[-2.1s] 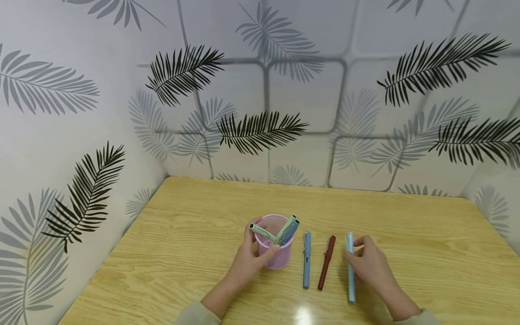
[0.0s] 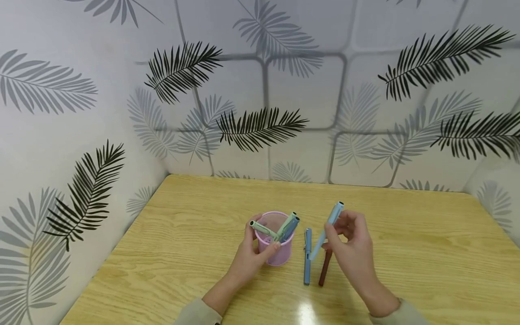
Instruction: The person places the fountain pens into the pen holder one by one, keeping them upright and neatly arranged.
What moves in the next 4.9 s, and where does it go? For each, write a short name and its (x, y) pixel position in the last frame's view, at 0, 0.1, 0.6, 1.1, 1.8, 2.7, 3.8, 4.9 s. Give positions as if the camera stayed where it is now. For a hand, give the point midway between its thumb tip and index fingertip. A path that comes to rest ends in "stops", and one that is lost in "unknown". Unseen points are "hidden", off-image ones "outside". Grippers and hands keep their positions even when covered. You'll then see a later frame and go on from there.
light blue fountain pen: (327, 231) (325, 228) (311, 218) (297, 224) (286, 234) stops
right hand: (327, 216) (326, 214) (315, 207) (300, 214) (289, 230) (295, 230) (315, 232) (325, 239)

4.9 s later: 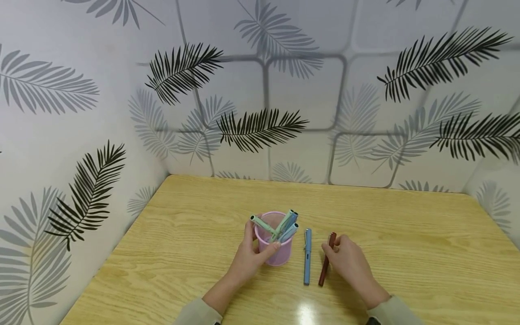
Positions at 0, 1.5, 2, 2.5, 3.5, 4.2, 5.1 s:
dark red fountain pen: (327, 260) (333, 257) (333, 250) (324, 239) (300, 222) (285, 226) (267, 234)
right hand: (325, 239) (327, 236) (327, 229) (322, 224) (303, 215) (284, 219) (289, 223)

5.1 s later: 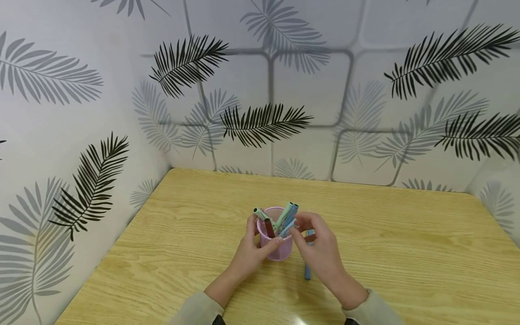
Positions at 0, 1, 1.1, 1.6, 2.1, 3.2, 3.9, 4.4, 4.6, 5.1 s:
steel blue fountain pen: (307, 270) (307, 270) (307, 270) (307, 250) (310, 250) (308, 250) (314, 252) (319, 254) (321, 253) (324, 249)
right hand: (292, 219) (306, 221) (307, 220) (307, 224) (309, 228) (304, 231) (307, 235) (310, 234) (312, 233) (313, 227)

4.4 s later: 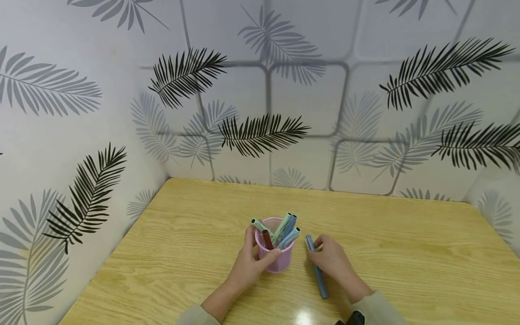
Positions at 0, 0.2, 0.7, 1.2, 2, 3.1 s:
steel blue fountain pen: (316, 267) (317, 266) (317, 261) (315, 252) (308, 230) (285, 236)
right hand: (309, 244) (311, 242) (311, 236) (311, 229) (310, 217) (285, 232)

